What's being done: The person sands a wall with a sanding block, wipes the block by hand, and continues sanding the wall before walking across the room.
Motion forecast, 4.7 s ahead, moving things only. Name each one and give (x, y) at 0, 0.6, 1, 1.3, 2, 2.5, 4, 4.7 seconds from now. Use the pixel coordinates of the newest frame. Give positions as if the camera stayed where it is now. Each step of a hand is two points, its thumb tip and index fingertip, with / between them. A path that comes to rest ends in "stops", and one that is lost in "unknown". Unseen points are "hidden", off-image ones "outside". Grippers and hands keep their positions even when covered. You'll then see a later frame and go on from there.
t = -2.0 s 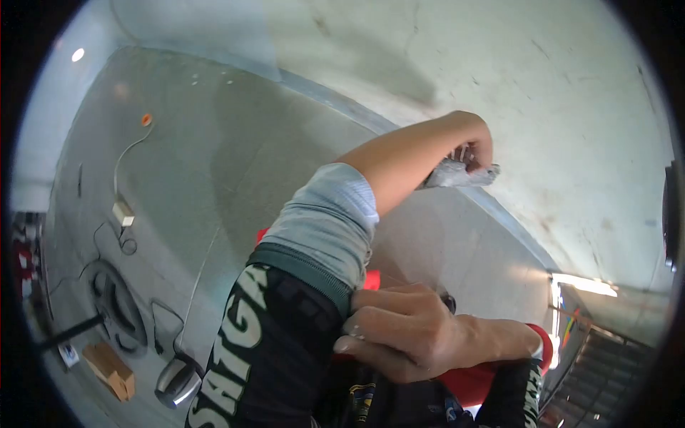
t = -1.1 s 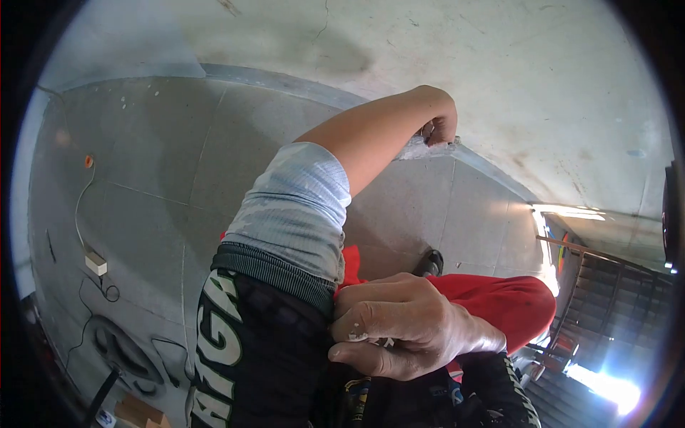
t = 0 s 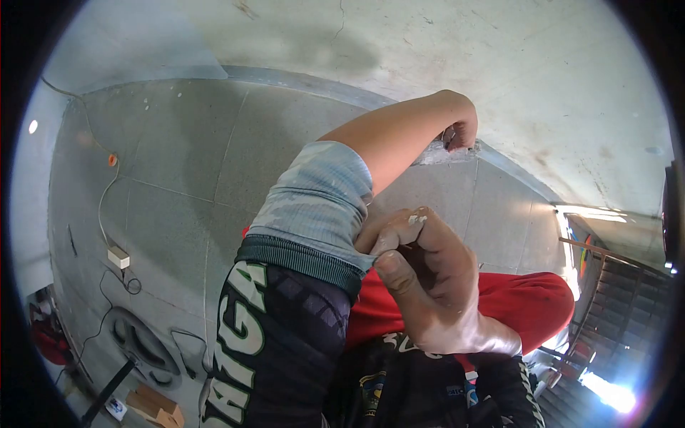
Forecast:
worn gray sanding block: (444, 153) hidden hidden hidden hidden (415, 143) (567, 188) (601, 216)
left hand: (447, 150)/(448, 147) (455, 149)/(453, 148) (453, 157)/(451, 155) (456, 160)/(452, 158) (457, 153)/(454, 150) (473, 158)/(470, 155) (572, 178)/(567, 166) (493, 236)/(477, 207)
right hand: (378, 253)/(377, 249) (396, 329)/(373, 308) (405, 308)/(383, 276) (402, 279)/(398, 256) (429, 292)/(414, 292) (446, 285)/(434, 287) (571, 201)/(560, 193) (606, 211)/(597, 205)

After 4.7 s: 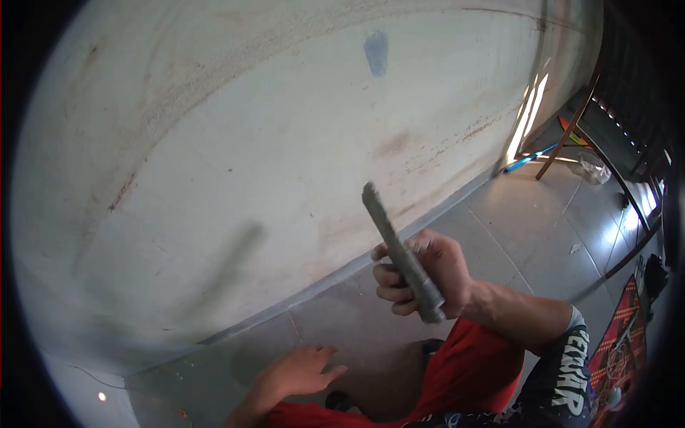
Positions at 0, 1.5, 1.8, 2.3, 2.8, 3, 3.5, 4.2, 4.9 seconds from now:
worn gray sanding block: (404, 255) (144, 215) (264, 105) (86, 274) (106, 211) (95, 236) (91, 170) (118, 182) (146, 160)
left hand: (347, 366)/(335, 348) (361, 389)/(358, 373) (340, 381)/(334, 366) (353, 381)/(340, 374) (346, 383)/(347, 372) (352, 376)/(344, 366) (346, 374)/(337, 369) (336, 376)/(332, 370) (343, 379)/(336, 366)
right hand: (407, 236)/(381, 259) (171, 261)/(139, 219) (290, 139)/(250, 101) (105, 287)/(83, 277) (116, 188)/(97, 206) (105, 218)/(93, 232) (116, 177)/(96, 180) (172, 214)/(118, 201) (202, 212)/(146, 181)

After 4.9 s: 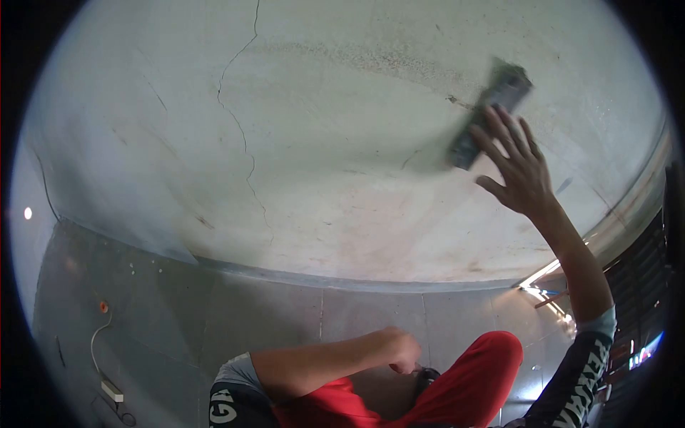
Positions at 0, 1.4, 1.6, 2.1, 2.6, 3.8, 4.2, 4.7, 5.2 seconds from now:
worn gray sanding block: (490, 116) (429, 68) (431, 72) (464, 91) (481, 111) (497, 137) (501, 88) (489, 106) (494, 110)
left hand: (415, 369)/(399, 358) (401, 362)/(398, 356) (401, 361)/(400, 355) (411, 363)/(396, 355) (405, 361)/(397, 354) (414, 362)/(400, 347) (413, 362)/(400, 347) stops
right hand: (474, 180)/(474, 122) (456, 104)/(411, 78) (457, 106)/(402, 82) (471, 114)/(438, 77) (474, 123)/(471, 96) (485, 161)/(491, 101) (516, 104)/(519, 89) (493, 123)/(490, 108) (517, 137)/(492, 110)

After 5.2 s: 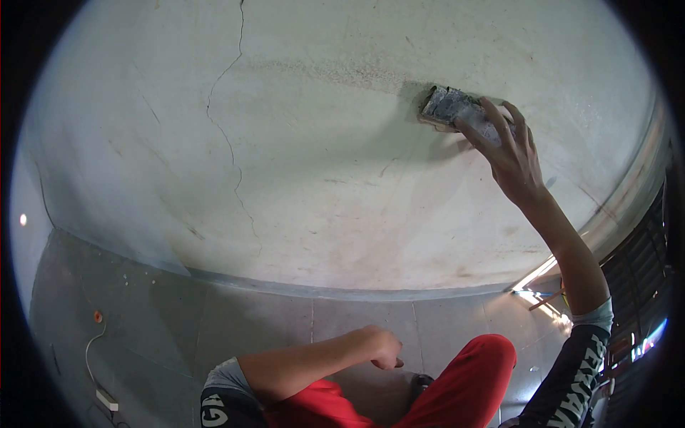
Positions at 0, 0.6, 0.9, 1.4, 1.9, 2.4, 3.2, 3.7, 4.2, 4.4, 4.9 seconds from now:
worn gray sanding block: (468, 116) (466, 115) (463, 118) (454, 124) (458, 107) (395, 95) (296, 57) (420, 102) (310, 66) (422, 113) (272, 63)
left hand: (399, 362)/(386, 353) (400, 362)/(387, 348) (401, 361)/(387, 348) (402, 362)/(389, 348) (400, 366)/(382, 359) (386, 366)/(372, 354) (390, 371)/(378, 359) (397, 372)/(381, 362) (402, 368)/(388, 364) (401, 372)/(381, 363) (397, 367)/(382, 360)
right hand: (493, 140)/(464, 116) (491, 146)/(467, 115) (490, 152)/(465, 123) (480, 160)/(456, 123) (478, 140)/(456, 106) (417, 135)/(389, 95) (349, 75)/(299, 56) (447, 126)/(413, 99) (362, 90)/(318, 69) (446, 136)/(415, 110) (320, 88)/(277, 65)

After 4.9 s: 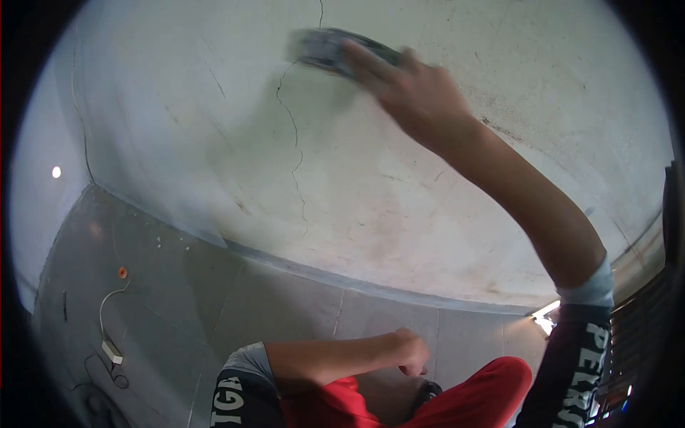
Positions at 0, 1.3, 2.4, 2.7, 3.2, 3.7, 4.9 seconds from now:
worn gray sanding block: (350, 55) (289, 42) (516, 126) (497, 109) (519, 125) (337, 39) (478, 70)
left hand: (417, 369)/(403, 360) (410, 366)/(412, 359) (410, 374)/(403, 366) (418, 373)/(408, 359) (426, 380)/(415, 367) (418, 371)/(412, 361) (426, 375)/(420, 361)
right hand: (394, 86)/(355, 57) (330, 71)/(295, 50) (539, 152)/(518, 128) (522, 139)/(499, 115) (541, 157)/(523, 130) (385, 72)/(352, 47) (502, 106)/(479, 72)

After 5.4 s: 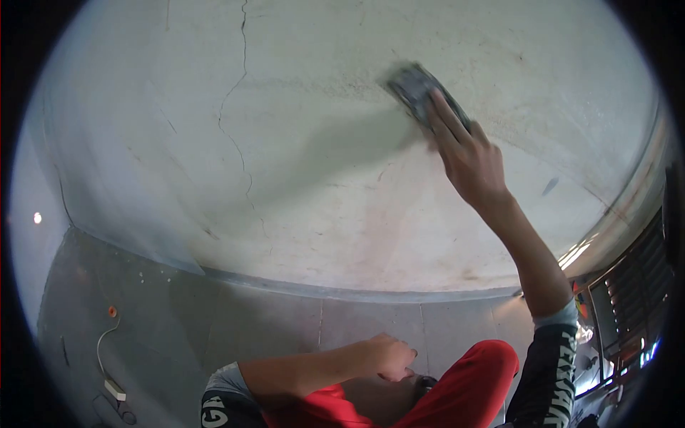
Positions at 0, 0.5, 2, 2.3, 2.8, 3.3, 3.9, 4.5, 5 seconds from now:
worn gray sanding block: (428, 103) outside outside (353, 34) (355, 46) (219, 9) (184, 30) (203, 30) (219, 31)
left hand: (412, 371)/(403, 356) (413, 367)/(402, 354) (409, 369)/(397, 356) (404, 373)/(393, 360) (402, 376)/(389, 363) (403, 365)/(388, 357) (399, 363)/(387, 357) (394, 356)/(380, 351) (390, 361)/(385, 352)
right hand: (446, 139)/(430, 105) (354, 6)/outside (355, 19)/outside (384, 61)/(351, 34) (386, 69)/(354, 40) (250, 15)/(235, 2) (220, 25)/(214, 18) (194, 35)/(192, 28) (260, 41)/(224, 30)

